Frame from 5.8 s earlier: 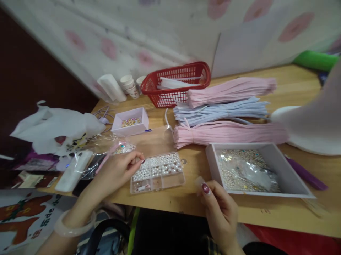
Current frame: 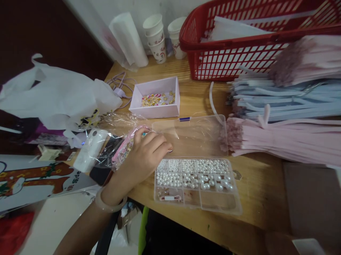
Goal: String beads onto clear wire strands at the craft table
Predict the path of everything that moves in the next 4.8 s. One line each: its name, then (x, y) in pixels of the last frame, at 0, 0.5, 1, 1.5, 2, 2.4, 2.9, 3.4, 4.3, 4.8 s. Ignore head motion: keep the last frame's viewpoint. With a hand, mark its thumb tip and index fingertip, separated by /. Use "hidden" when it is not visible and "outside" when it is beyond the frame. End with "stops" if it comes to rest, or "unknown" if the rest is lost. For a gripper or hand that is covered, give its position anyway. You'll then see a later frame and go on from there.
clear compartment box of pearls: (194, 177) (194, 177) (194, 177) (194, 177) (194, 177) (194, 177) (184, 172) (184, 171) (184, 166) (188, 166)
small clear plastic divider: hidden hidden (252, 223) (240, 225) outside outside hidden hidden hidden hidden
left hand: (168, 148)/(169, 150) (156, 164)/(157, 167) (158, 180)/(164, 172) (183, 197)/(176, 172) outside outside (174, 195)/(161, 189) (172, 194)/(163, 189) (173, 189)/(165, 188) (173, 197)/(171, 194)

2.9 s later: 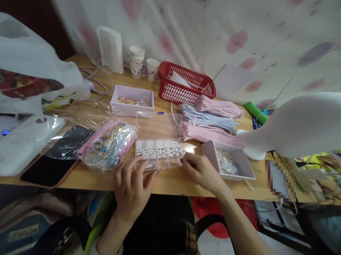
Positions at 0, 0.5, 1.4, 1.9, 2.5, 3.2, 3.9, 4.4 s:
clear compartment box of pearls: (160, 151) (160, 151) (159, 150) (160, 153) (161, 151) (161, 148) (164, 141) (168, 136)
left hand: (153, 170)/(147, 162) (151, 170)/(147, 163) (151, 168)/(148, 165) (148, 178)/(149, 173) (148, 165)/(147, 165) (147, 168)/(148, 165) (146, 156)/(146, 145) (150, 147)/(152, 134)
right hand: (184, 162)/(191, 170) (183, 162)/(190, 170) (183, 161)/(191, 168) (184, 161)/(188, 169) (181, 163)/(186, 172) (177, 158)/(182, 164) (183, 154)/(188, 164) (199, 149)/(192, 151)

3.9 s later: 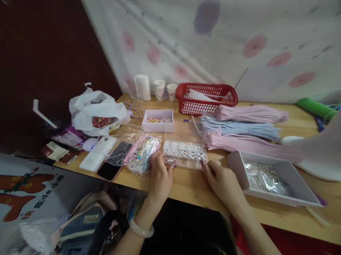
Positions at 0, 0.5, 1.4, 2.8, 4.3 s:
plastic bag of bead strands: (142, 152) (142, 152) (142, 152) (142, 152) (139, 124)
left hand: (169, 165)/(167, 155) (172, 158)/(172, 146) (188, 140)/(188, 141) (126, 141)/(121, 144) (125, 88)/(126, 97)
right hand: (203, 164)/(210, 176) (220, 159)/(213, 161) (236, 163)/(233, 161) (203, 174)/(199, 176) (201, 178)/(197, 183)

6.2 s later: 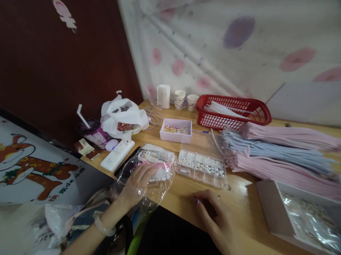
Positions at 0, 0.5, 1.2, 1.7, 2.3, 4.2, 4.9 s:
plastic bag of bead strands: (155, 167) (156, 167) (158, 168) (159, 166) (160, 146) (158, 136) (158, 136)
small white box of colored gems: (176, 130) (176, 130) (176, 130) (176, 130) (177, 126) (183, 120) (183, 120)
left hand: (144, 177)/(157, 169) (147, 170)/(156, 150) (144, 173)/(156, 161) (146, 179)/(159, 159) (158, 151)/(167, 143) (186, 185)/(186, 166) (182, 151)/(179, 142)
right hand: (199, 201)/(195, 200) (197, 202)/(193, 200) (194, 201)/(191, 199) (194, 204)/(190, 202) (195, 205)/(189, 205) unknown

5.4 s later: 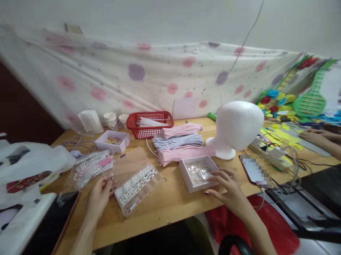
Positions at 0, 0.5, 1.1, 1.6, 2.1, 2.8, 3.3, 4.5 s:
clear compartment box of pearls: (135, 186) (128, 195) (125, 203) (126, 200) (129, 188) (133, 183) (141, 184) (142, 167)
large white box of bagged beads: (200, 173) (199, 170) (109, 127) (106, 131) stops
left hand: (115, 179)/(113, 179) (104, 196)/(99, 199) (96, 203)/(97, 204) (94, 202)/(97, 203) (102, 188)/(104, 182) (102, 173)/(105, 169) (114, 162)/(116, 161) (118, 158)/(119, 159)
right hand: (208, 186)/(209, 181) (204, 182)/(206, 179) (114, 134)/(118, 131) (108, 138)/(110, 134) (142, 158)/(142, 152) (149, 185)/(150, 189) (159, 186)/(158, 192) (159, 169)/(158, 174)

